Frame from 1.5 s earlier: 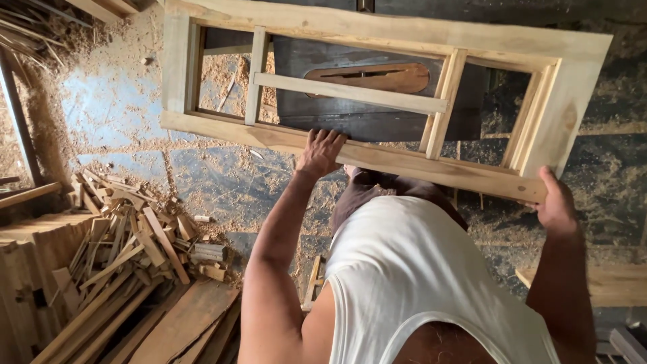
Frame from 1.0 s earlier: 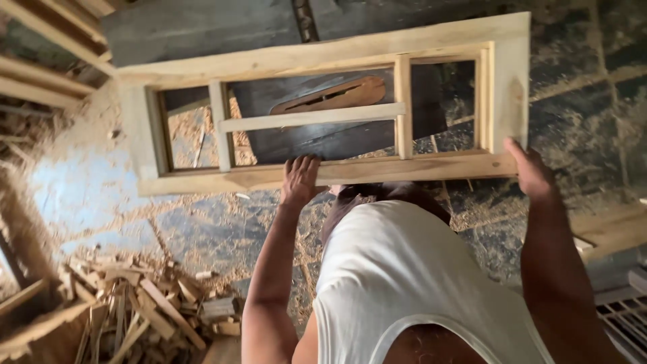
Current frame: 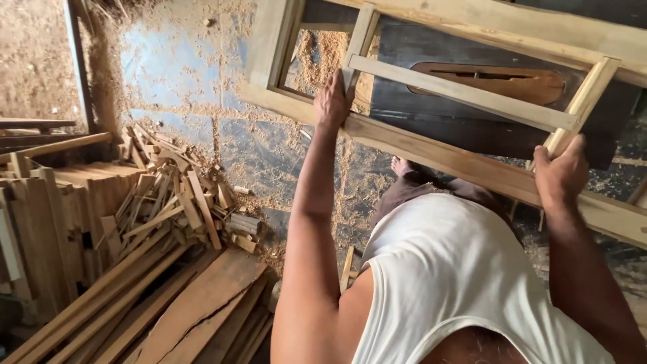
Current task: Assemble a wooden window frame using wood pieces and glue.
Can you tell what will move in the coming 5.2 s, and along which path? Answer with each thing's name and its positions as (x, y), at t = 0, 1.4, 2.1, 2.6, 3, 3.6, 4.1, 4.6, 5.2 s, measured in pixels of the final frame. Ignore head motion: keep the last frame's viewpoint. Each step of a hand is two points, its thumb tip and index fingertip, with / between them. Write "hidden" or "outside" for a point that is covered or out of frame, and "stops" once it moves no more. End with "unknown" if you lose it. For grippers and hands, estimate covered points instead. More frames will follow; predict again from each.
short notched wooden strip: (355, 59) (355, 56) (359, 48) (460, 46) (477, 44) (467, 37) (448, 43) (304, 33) (278, 44)
short notched wooden strip: (576, 116) (591, 113) (617, 108) outside outside outside outside stops
long thin wooden slat: (460, 92) (454, 97) (466, 98) (566, 115) (572, 112) (557, 105) (510, 88) (520, 63) (497, 15)
left hand: (351, 86)/(333, 67) (351, 88)/(335, 69) (364, 72)/(365, 52) (455, 73)/(462, 52) (468, 73)/(481, 49) (463, 66)/(470, 48) (435, 83)/(451, 55) (309, 54)/(303, 41) (288, 52)/(269, 41)
right hand: (537, 149)/(572, 137) (543, 149)/(584, 137) (564, 141)/(606, 134) outside outside outside (577, 112)/(599, 90) (556, 103)/(575, 93) (543, 35)/(558, 10)

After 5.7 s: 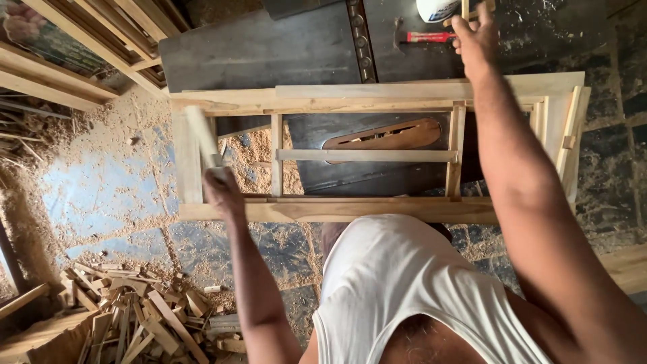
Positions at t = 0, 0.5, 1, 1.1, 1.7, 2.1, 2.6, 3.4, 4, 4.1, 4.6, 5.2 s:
short notched wooden strip: (211, 154) (278, 148) (291, 154) (291, 156) (311, 142) (331, 123) (351, 147) (345, 152) stops
wooden glue applicator stick: (465, 10) outside (519, 2) (516, 4) (502, 15) (491, 69) (443, 122) (413, 127) (415, 124) (416, 123) (419, 123) (432, 134)
left hand: (221, 166)/(215, 168) (290, 166)/(277, 162) (300, 176)/(285, 165) (301, 179)/(286, 169) (320, 165)/(310, 151) (329, 159)/(320, 132) (350, 163)/(353, 153) (344, 170)/(347, 153) (344, 169)/(345, 147) (343, 169)/(343, 144) (345, 169)/(343, 145) (345, 169)/(345, 151)
right hand: (462, 16)/outside outside unknown

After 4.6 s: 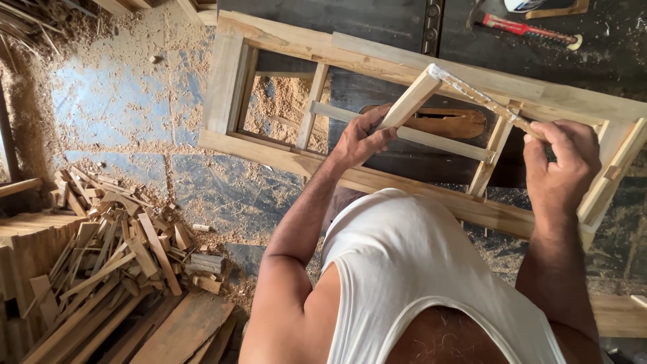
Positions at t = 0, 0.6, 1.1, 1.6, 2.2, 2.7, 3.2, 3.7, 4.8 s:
short notched wooden strip: (399, 113) (395, 114) (396, 117) (395, 114) (396, 114) (396, 113) (379, 91) (360, 77) (358, 80)
wooden glue applicator stick: (487, 102) (505, 114) (497, 111) (494, 115) (482, 113) (482, 112) (491, 123) (472, 129) (465, 121)
left hand: (393, 130)/(396, 107) (391, 131)/(396, 114) (391, 135)/(395, 113) (389, 132)/(395, 115) (391, 132)/(395, 114) (391, 132)/(394, 114) (380, 107)/(390, 87) (362, 74)/(356, 56) (360, 76)/(350, 63)
right hand: (534, 140)/(538, 135) (547, 148)/(556, 136) (542, 149)/(548, 132) (536, 157)/(542, 144) (537, 155)/(536, 146) (542, 159)/(541, 150) (528, 156)/(534, 147) (503, 169)/(508, 154) (489, 162)/(497, 155)

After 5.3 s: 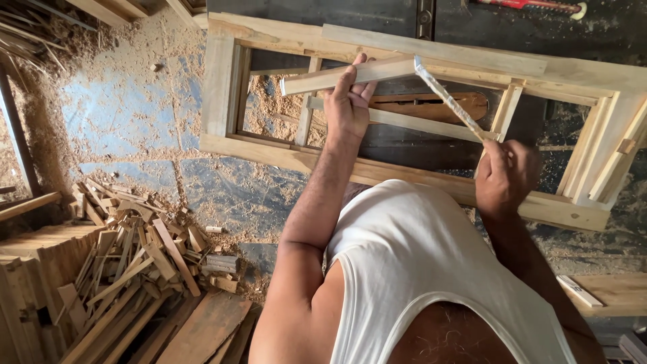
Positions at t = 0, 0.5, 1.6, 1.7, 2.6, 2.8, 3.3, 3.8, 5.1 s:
short notched wooden strip: (350, 76) (352, 77) (355, 75) (359, 77) (368, 80) (369, 81) (369, 79) (350, 90) (321, 88)
wooden glue applicator stick: (454, 104) (461, 101) (453, 114) (447, 108) (443, 120) (445, 117) (438, 129) (558, 24) hidden
left hand: (350, 71)/(347, 63) (351, 73)/(347, 64) (344, 72)/(347, 67) (349, 71)/(354, 68) (353, 74)/(362, 71) (354, 76)/(362, 73) (355, 73)/(364, 69) (348, 84)/(356, 75) (332, 95)/(327, 78)
right hand: (492, 144)/(492, 139) (498, 144)/(497, 136) (479, 157)/(487, 147) (474, 154)/(480, 145) (468, 157)/(460, 150) (466, 156)/(458, 150) (467, 158)/(459, 152) (569, 81)/(570, 72) unknown

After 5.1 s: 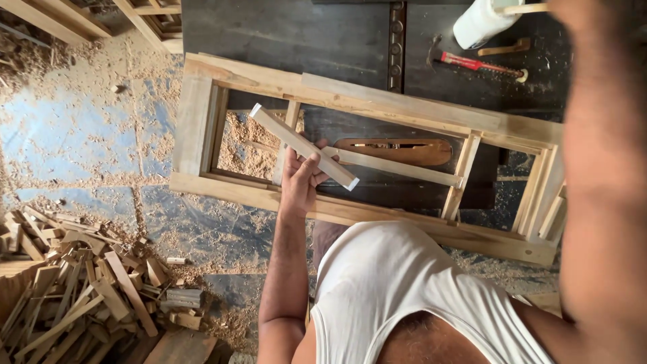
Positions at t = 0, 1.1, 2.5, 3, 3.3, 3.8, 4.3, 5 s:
short notched wooden strip: (303, 147) (328, 125) (334, 135) (311, 132) (276, 141) (282, 139) stops
wooden glue applicator stick: hidden (414, 160) (415, 164) (428, 152) (417, 152) (413, 149) (408, 151) (400, 154)
left hand: (314, 155)/(308, 136) (326, 125)/(331, 114) (331, 132)/(341, 126) (324, 150)/(308, 135) (280, 157)/(266, 145) (284, 153)/(272, 139) (281, 151)/(269, 138) (289, 147)/(278, 140)

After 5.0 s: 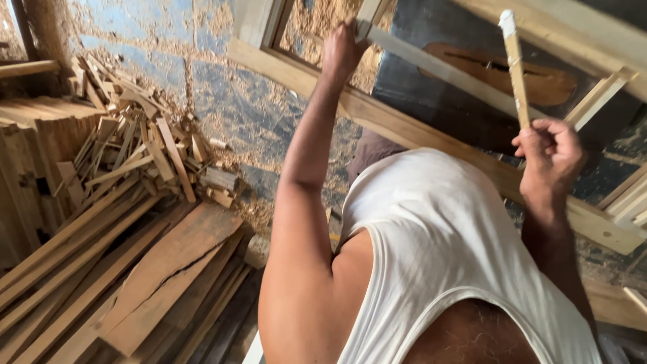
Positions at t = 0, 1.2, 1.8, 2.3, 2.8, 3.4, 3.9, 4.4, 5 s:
short notched wooden strip: (363, 24) (361, 30) (370, 27) (375, 33) (369, 18) (372, 15) (357, 28) stops
wooden glue applicator stick: (517, 73) (514, 71) (520, 68) (529, 64) (526, 64) (499, 64) (471, 62) (492, 71) (505, 75)
left hand: (366, 38)/(354, 26) (368, 44)/(356, 27) (367, 37)/(360, 32) (378, 44)/outside (381, 16)/outside outside outside unknown
right hand: (526, 130)/(531, 129) (524, 128)/(531, 126) (527, 122)/(533, 123) (533, 121)/(538, 120) (532, 127)/(539, 126) (503, 122)/(508, 121) (475, 116)/(480, 115) (494, 125)/(499, 124) (516, 128)/(520, 126)

